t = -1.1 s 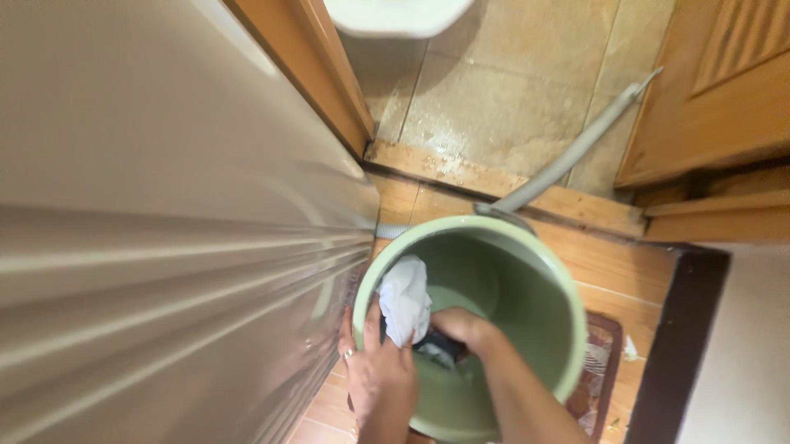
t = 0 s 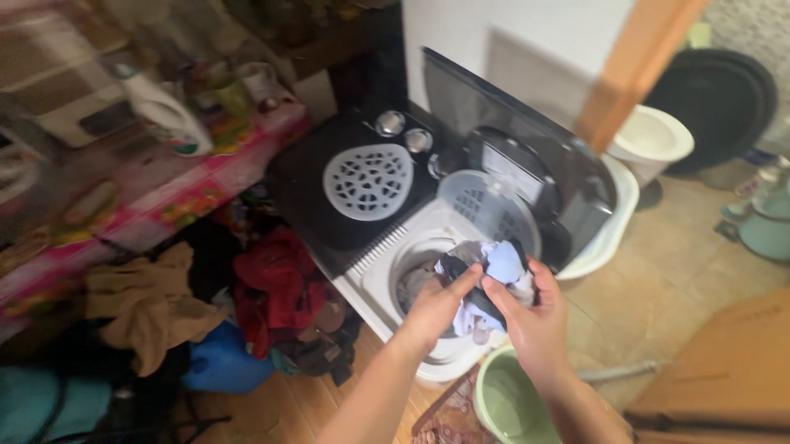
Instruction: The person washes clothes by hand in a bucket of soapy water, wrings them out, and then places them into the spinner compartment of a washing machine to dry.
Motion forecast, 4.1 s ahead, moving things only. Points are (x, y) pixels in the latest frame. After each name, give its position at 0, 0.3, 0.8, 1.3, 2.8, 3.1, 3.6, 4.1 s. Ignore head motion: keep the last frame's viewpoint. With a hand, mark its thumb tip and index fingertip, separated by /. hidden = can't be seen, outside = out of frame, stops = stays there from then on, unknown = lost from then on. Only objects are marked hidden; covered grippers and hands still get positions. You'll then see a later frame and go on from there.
bundle of wet clothes: (485, 286) (440, 294) (440, 294) (440, 294) hidden hidden hidden hidden
white perforated plastic disc: (368, 181) (368, 181) (381, 192) (402, 199) (435, 290) (442, 277) hidden hidden
translucent slotted inner spinner lid: (488, 215) (488, 215) (488, 215) (488, 215) (464, 257) (453, 241) (443, 268) hidden
dark transparent outer spinner lid: (518, 166) (518, 166) (518, 166) (518, 166) (518, 166) (518, 166) (517, 155) (456, 239)
left hand: (474, 272)/(475, 273) (393, 271)/(396, 272) (359, 215)/(362, 224) (406, 221)/(404, 233) (385, 244)/(383, 240) (398, 226)/(393, 210) (423, 210)/(425, 212) (378, 236)/(380, 240)
right hand: (493, 287)/(509, 262) (478, 283)/(486, 253) (450, 255)/(451, 235) (441, 240)/(432, 223) (437, 309)/(430, 288) (497, 300)/(472, 292) (591, 130)/(585, 116) (469, 237)/(461, 222)

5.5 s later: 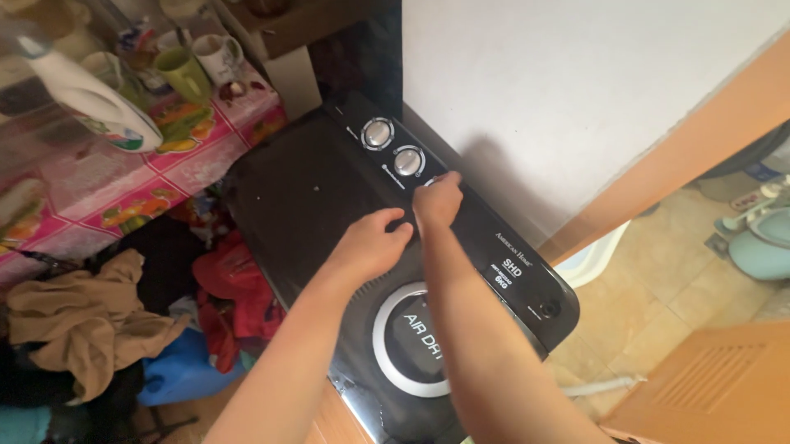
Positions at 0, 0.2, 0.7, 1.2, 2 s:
silver control knob: (436, 189) (445, 203) (447, 213) (440, 206) (448, 205)
left hand: (409, 231)/(399, 217) (409, 225)/(401, 213) (429, 194)/(414, 189) (419, 205)/(402, 195) (345, 311)/(343, 295)
right hand: (431, 192)/(443, 186) (444, 210)/(439, 200) (441, 211)/(453, 195) (437, 193)/(459, 182) (410, 287)/(429, 237)

